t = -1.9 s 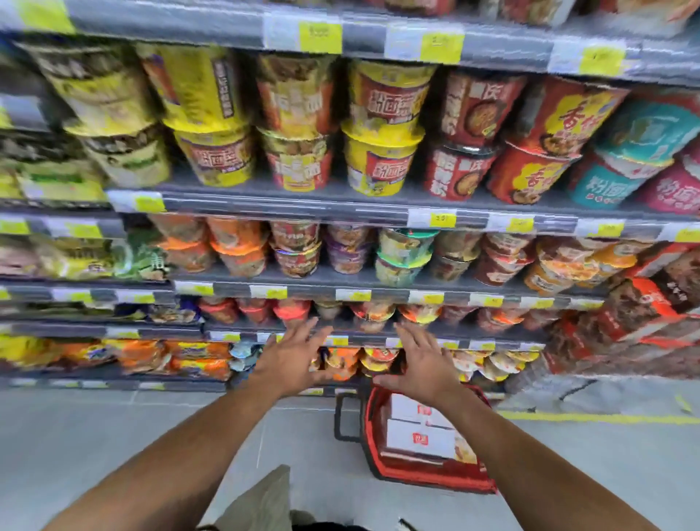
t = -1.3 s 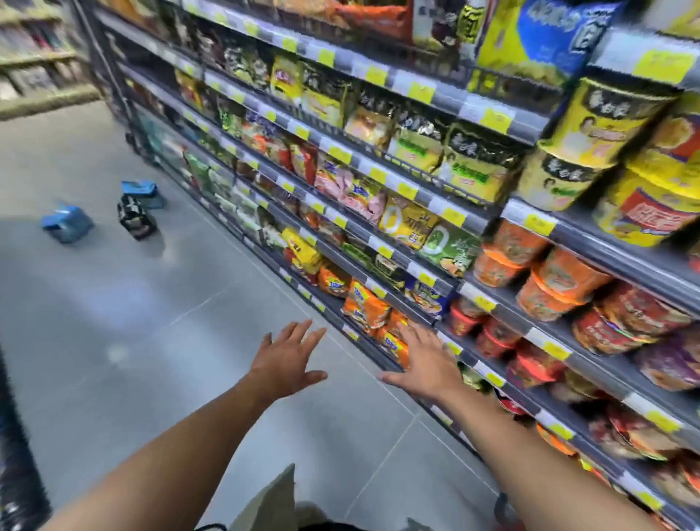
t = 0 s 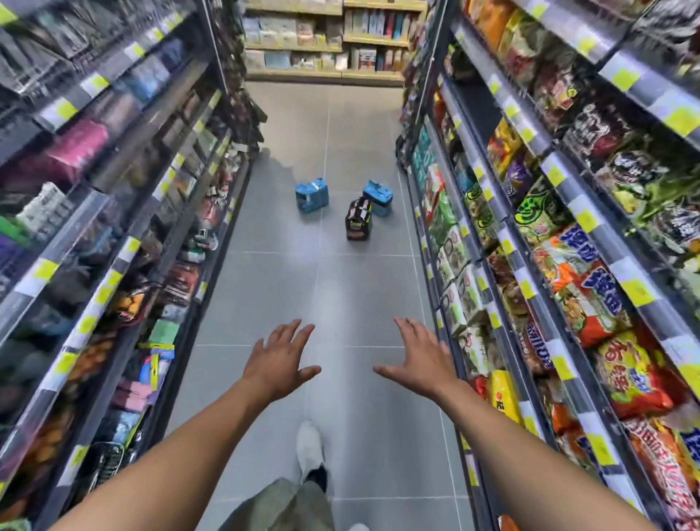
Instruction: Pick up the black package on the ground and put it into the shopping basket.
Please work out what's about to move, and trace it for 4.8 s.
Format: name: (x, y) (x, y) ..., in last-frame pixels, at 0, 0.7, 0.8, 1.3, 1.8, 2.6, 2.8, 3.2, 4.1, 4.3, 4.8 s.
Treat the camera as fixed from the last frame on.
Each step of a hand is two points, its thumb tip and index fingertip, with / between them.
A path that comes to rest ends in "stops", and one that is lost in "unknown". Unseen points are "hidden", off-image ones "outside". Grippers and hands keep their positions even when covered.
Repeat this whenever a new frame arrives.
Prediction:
black noodle multipack: (359, 218) (359, 218) (359, 218) (359, 218) (359, 218) (359, 218) (361, 216) (361, 228) (357, 243) (357, 243) (356, 223)
left hand: (318, 363)/(308, 321) (325, 218)/(321, 194) (331, 206)/(328, 184) (349, 150)/(346, 132) (330, 121)/(331, 120) (347, 171)/(349, 165) (353, 197)/(358, 190) (356, 207)/(356, 209) (343, 209)/(347, 215) (344, 211)/(348, 216) (344, 191)/(350, 197)
right hand: (375, 363)/(399, 316) (366, 217)/(387, 195) (370, 205)/(390, 186) (377, 149)/(388, 131) (368, 123)/(376, 107) (369, 169)/(369, 161) (362, 184)/(366, 181) (359, 194)/(366, 198) (370, 218)/(363, 222) (368, 220)/(362, 220) (371, 199)/(362, 200)

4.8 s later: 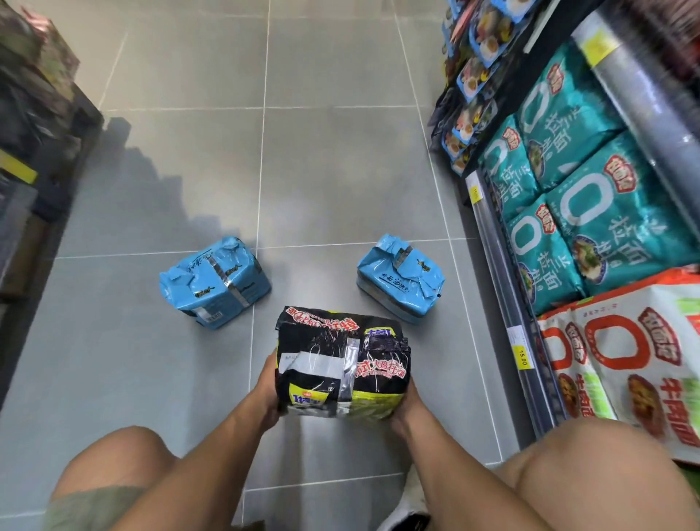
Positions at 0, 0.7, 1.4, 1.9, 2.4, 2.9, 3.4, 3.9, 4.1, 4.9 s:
black noodle multipack: (343, 362) (404, 313) outside hidden hidden hidden hidden hidden hidden hidden
left hand: (297, 344)/(319, 359) (299, 78)/(363, 183) unknown
right hand: (390, 356)/(363, 363) outside unknown

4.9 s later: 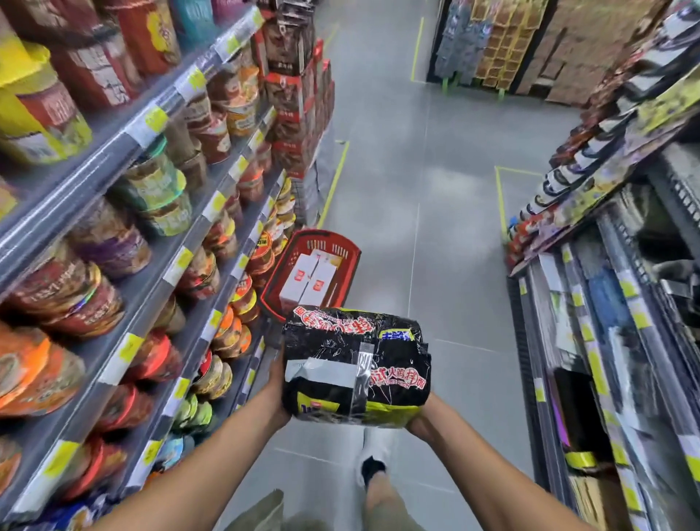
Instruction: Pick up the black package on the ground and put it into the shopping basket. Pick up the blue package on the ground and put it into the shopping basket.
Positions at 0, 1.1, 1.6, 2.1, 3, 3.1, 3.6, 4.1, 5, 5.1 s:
black noodle multipack: (357, 367) (323, 242) (331, 238) (328, 239) (329, 214) (327, 220) stops
left hand: (285, 350)/(313, 352) (281, 208)/(289, 220) (302, 205)/(304, 216) (308, 204)/(308, 217) (318, 190)/(306, 189) (317, 186)/(305, 181) (314, 176)/(303, 158) (316, 186)/(295, 166) (238, 414)/(178, 426) (231, 504)/outside
right hand: (390, 365)/(380, 371) (351, 214)/(349, 228) (347, 207)/(342, 214) (346, 225)/(341, 221) (343, 193)/(351, 197) (338, 187)/(348, 188) (334, 174)/(343, 160) (338, 174)/(334, 152) (244, 377)/(195, 354) (235, 458)/(174, 438)

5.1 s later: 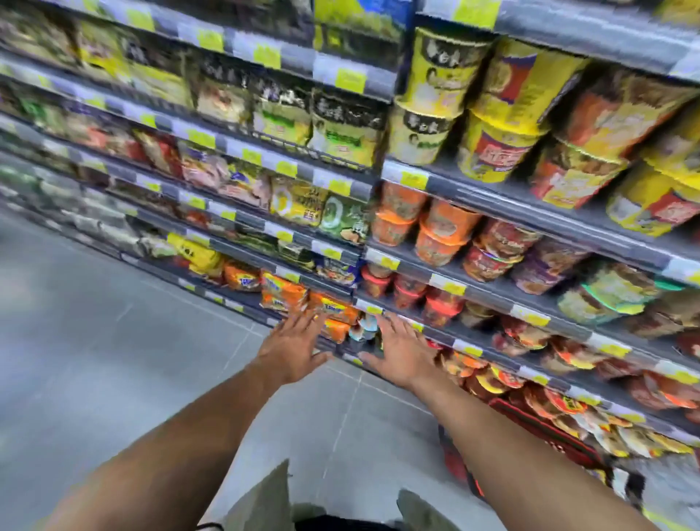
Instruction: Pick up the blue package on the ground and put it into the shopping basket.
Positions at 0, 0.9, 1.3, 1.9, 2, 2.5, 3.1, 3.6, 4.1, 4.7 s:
left hand: (330, 350)/(324, 308) outside outside outside outside outside outside outside outside outside
right hand: (359, 351)/(377, 311) (33, 329)/(39, 290) outside outside outside outside outside outside outside outside

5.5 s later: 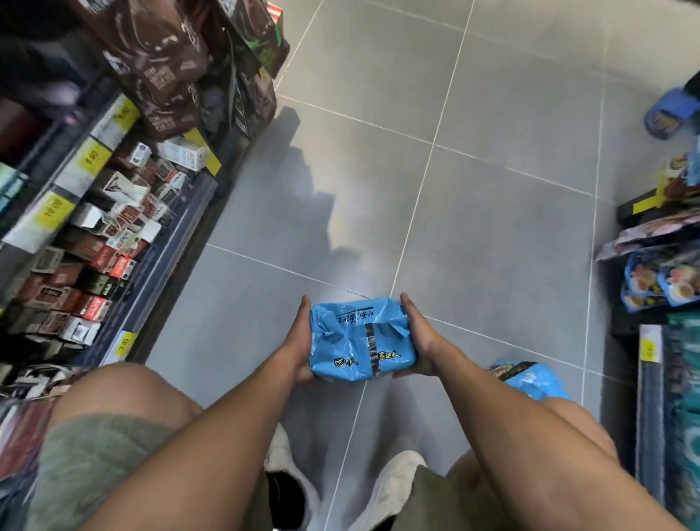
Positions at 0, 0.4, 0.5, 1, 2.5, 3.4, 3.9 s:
blue noodle multipack: (362, 339) (389, 315) (458, 322) hidden hidden hidden hidden
left hand: (305, 292)/(349, 323) (323, 215)/(414, 289) (451, 97)/(622, 269) unknown
right hand: (405, 292)/(377, 326) (560, 223)/(461, 300) outside/(603, 299) unknown

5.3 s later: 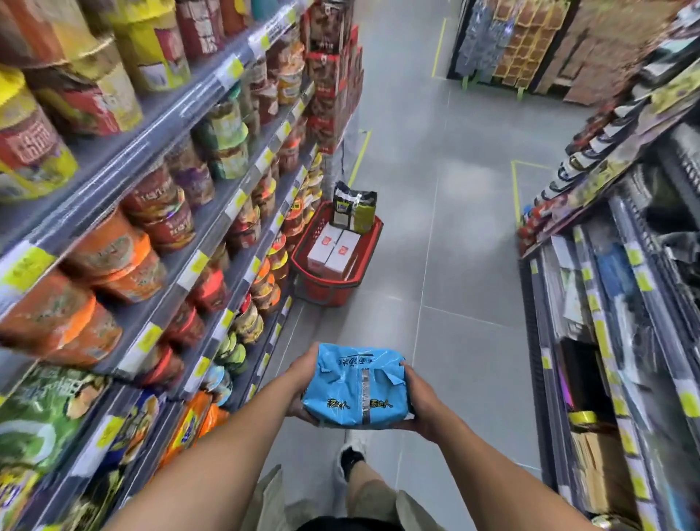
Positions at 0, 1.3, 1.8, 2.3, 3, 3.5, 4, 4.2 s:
blue noodle multipack: (357, 385) (346, 200) (349, 197) (346, 198) (348, 204) stops
right hand: (396, 365)/(382, 375) (362, 187)/(360, 193) (359, 186)/(360, 190) (354, 186)/(358, 200) (355, 152)/(371, 145) (365, 137)/(374, 118) (358, 157)/(346, 136) (336, 184)/(318, 157)

